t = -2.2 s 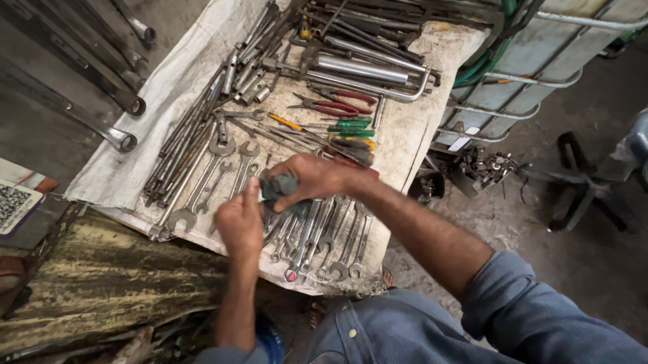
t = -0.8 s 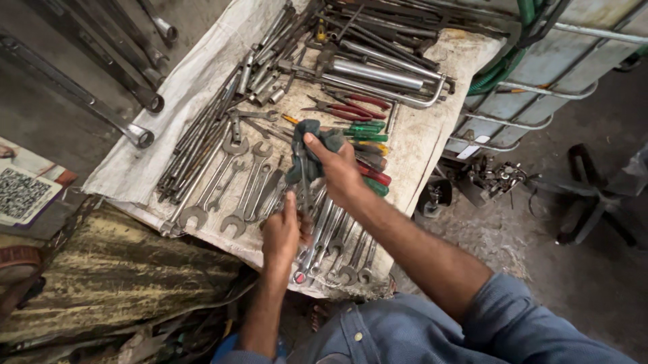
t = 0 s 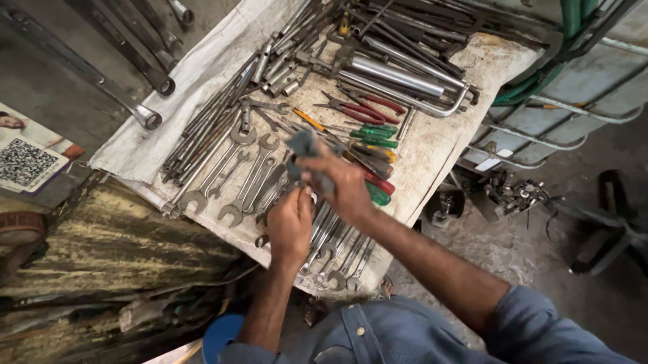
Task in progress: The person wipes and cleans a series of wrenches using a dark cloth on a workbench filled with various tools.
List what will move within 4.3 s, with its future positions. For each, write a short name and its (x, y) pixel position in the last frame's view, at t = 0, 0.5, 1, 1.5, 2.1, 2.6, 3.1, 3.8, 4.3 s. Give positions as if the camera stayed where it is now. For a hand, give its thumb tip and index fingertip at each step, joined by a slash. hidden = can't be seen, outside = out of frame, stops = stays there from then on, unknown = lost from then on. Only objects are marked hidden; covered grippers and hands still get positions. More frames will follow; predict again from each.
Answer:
dark green cloth: (307, 157) (319, 137) (286, 166) (282, 177) (313, 183) (301, 195) (284, 188) (278, 184) (256, 171)
medium silver wrench: (309, 189) (307, 170) (285, 173) (264, 176) (247, 204) (242, 190) hidden hidden hidden
small open-end wrench: (229, 174) (229, 174) (229, 174) (229, 174) (229, 174) (229, 174) (238, 183) (249, 195) (245, 195)
left hand: (308, 191)/(309, 198) (302, 193)/(309, 205) (286, 188)/(288, 206) (265, 171)/(261, 158) (215, 207)/(215, 202) (226, 193)/(226, 191) (241, 196)/(240, 190) (246, 189)/(250, 188) (238, 188)/(251, 190)
right hand: (303, 173)/(300, 162) (331, 137)/(322, 133) (280, 172)/(285, 170) (285, 194)/(287, 183) (306, 187)/(312, 178) (297, 198)/(305, 191) (274, 199)/(286, 180) (280, 177)/(280, 178) (266, 165)/(265, 166)

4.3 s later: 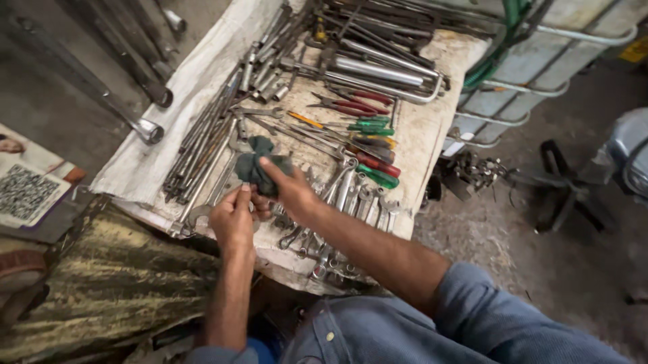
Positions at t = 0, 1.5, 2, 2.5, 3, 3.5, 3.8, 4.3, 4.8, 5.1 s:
dark green cloth: (259, 168) (248, 172) (273, 188) (286, 183) (310, 151) (308, 169) (306, 173) (294, 179) (293, 183) (288, 171)
small open-end wrench: (252, 192) hidden (255, 174) (256, 178) (241, 181) (230, 184) (237, 182) stops
large double open-end wrench: (221, 182) (221, 182) (221, 182) (221, 182) (221, 182) (221, 182) (221, 182) (221, 182) (226, 170) (267, 151)
left hand: (244, 185)/(257, 187) (262, 190)/(275, 197) (263, 180)/(253, 186) (239, 173)/(245, 184) (220, 195)/(237, 206) (221, 196)/(237, 203) (208, 209)/(196, 203) (210, 219)/(194, 205) (227, 214)/(204, 199) (244, 195)/(220, 184)
right hand: (270, 159)/(267, 163) (250, 178)/(254, 164) (275, 202)/(262, 175) (279, 194)/(265, 169) (329, 138)/(303, 141) (322, 152)/(305, 161) (320, 156)/(306, 165) (305, 163)/(295, 171) (302, 168)/(291, 179) (303, 157)/(284, 164)

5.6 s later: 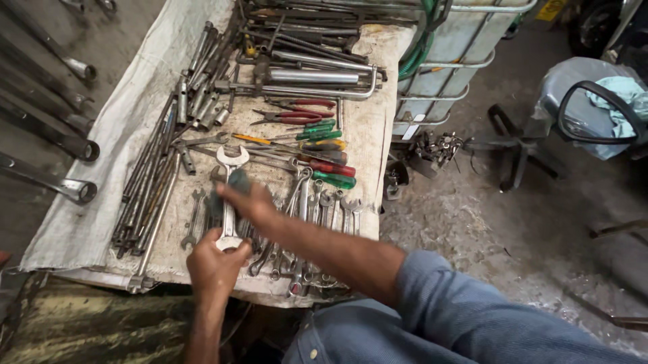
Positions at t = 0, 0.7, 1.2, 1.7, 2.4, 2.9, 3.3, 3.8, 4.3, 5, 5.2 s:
dark green cloth: (231, 192) (224, 172) (229, 138) (241, 114) (218, 150) (186, 194) (193, 198) (202, 177) (224, 126) (179, 213) (206, 180)
large double open-end wrench: (230, 200) (223, 209) (233, 204) (224, 203) (210, 143) (217, 180) (216, 186) (219, 190) (214, 199) (236, 187) (233, 196)
left hand: (248, 243)/(226, 231) (250, 249)/(220, 236) (259, 254)/(236, 240) (257, 255)/(226, 243) (193, 216)/(198, 202) (156, 218)/(203, 224) (171, 224)/(216, 228) (173, 231)/(218, 232) (158, 247)/(208, 249) (182, 223)/(209, 233) (163, 224)/(211, 238)
right hand: (220, 191)/(223, 194) (222, 189)/(219, 171) (217, 135)/(216, 138) (241, 123)/(244, 114) (214, 166)/(208, 150) (218, 199)/(190, 200) (219, 197)/(198, 196) (199, 197)/(196, 174) (223, 127)/(230, 117) (169, 256)/(158, 217) (196, 200)/(211, 186)

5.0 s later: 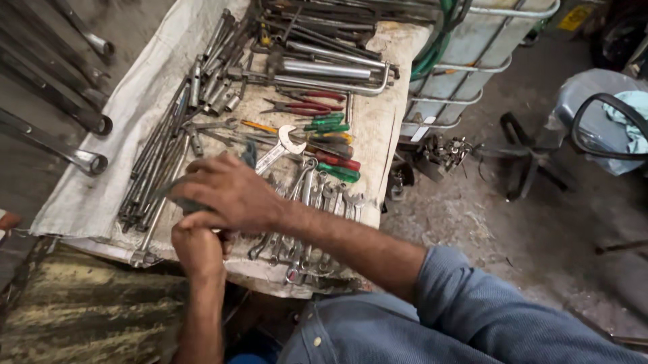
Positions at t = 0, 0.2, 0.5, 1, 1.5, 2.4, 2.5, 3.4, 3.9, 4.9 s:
dark green cloth: (197, 192) (224, 163) (216, 178) (248, 172) (232, 130) (231, 172) (231, 167) (277, 206) (265, 205) (233, 207)
large double open-end wrench: (253, 172) (251, 179) (258, 188) (251, 170) (250, 175) (239, 200) (244, 200) (188, 198) (186, 204) (186, 204)
left hand: (197, 204)/(222, 215) (180, 202)/(224, 220) (161, 195)/(220, 213) (263, 205)/(256, 202) (267, 213)/(271, 202) (247, 211)/(257, 220) (250, 214)/(259, 226) (182, 212)/(184, 219) (142, 223)/(132, 218) (148, 237)/(158, 245)
right hand: (185, 232)/(176, 194) (213, 182)/(227, 170) (203, 194)/(223, 183) (255, 133)/(246, 150) (226, 145)/(231, 114) (231, 175)/(235, 170) (233, 167)/(230, 165) (274, 203)/(276, 198) (262, 201)/(265, 199) (237, 181)/(222, 196)

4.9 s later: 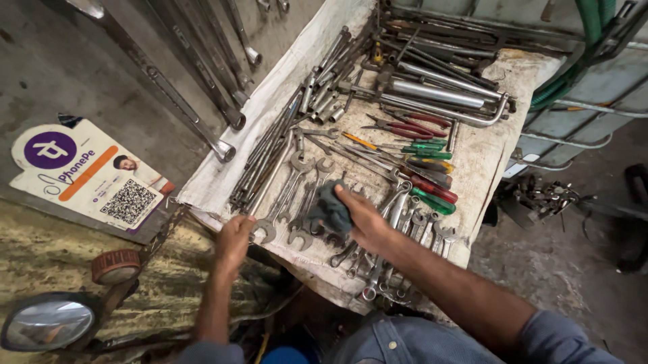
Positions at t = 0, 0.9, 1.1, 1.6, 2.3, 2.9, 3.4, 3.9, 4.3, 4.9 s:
dark green cloth: (330, 209) (327, 195) (349, 168) (356, 179) (334, 191) (435, 121) (399, 180) (305, 183) (276, 194) (264, 188)
long steel socket bar with bent tip: (267, 182) (342, 184) (351, 205) (353, 176) (318, 211) (284, 191) (269, 179) (237, 189) stops
left hand: (252, 217)/(256, 226) (325, 231)/(317, 231) (336, 242)/(328, 242) (334, 232)/(348, 238) (317, 216)/(296, 220) (256, 221)/(252, 244) (259, 205)/(258, 216) (262, 200)/(228, 182) (243, 206)/(202, 190) unknown
right hand: (340, 187)/(321, 197) (320, 194)/(324, 186) (350, 157)/(349, 158) (351, 163)/(339, 168) (349, 198)/(358, 191) (414, 130)/(416, 123) (379, 195)/(379, 187) (299, 211)/(308, 200) (273, 220)/(278, 206) (264, 217)/(284, 212)

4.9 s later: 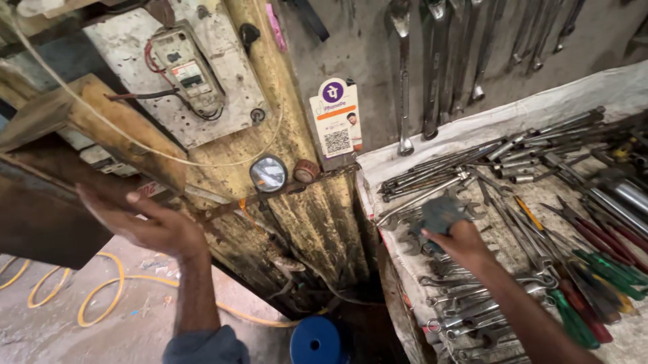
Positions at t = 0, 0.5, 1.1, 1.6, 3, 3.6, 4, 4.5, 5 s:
dark green cloth: (440, 215) (462, 233) (512, 256) (509, 258) (595, 252) (519, 262) (509, 262) (571, 273) (506, 268)
long steel socket bar with bent tip: (420, 198) (420, 198) (420, 198) (478, 211) (599, 276) (554, 262) (544, 272) (515, 265) (557, 267)
left hand: (136, 189)/(86, 187) (421, 225)/(405, 192) (422, 217)/(421, 198) (435, 235)/(425, 231) (514, 294)/(507, 300) (510, 222)/(495, 211) (486, 263)/(472, 251) (443, 246)/(420, 264) (463, 268)/(453, 297)
right hand: (425, 235)/(440, 245) (445, 249)/(451, 238) (490, 272)/(500, 263) (484, 270)/(497, 261) (602, 237)/(575, 232) (502, 281)/(509, 276) (502, 287)/(515, 283) (579, 263)/(582, 272) (537, 262)/(516, 262)

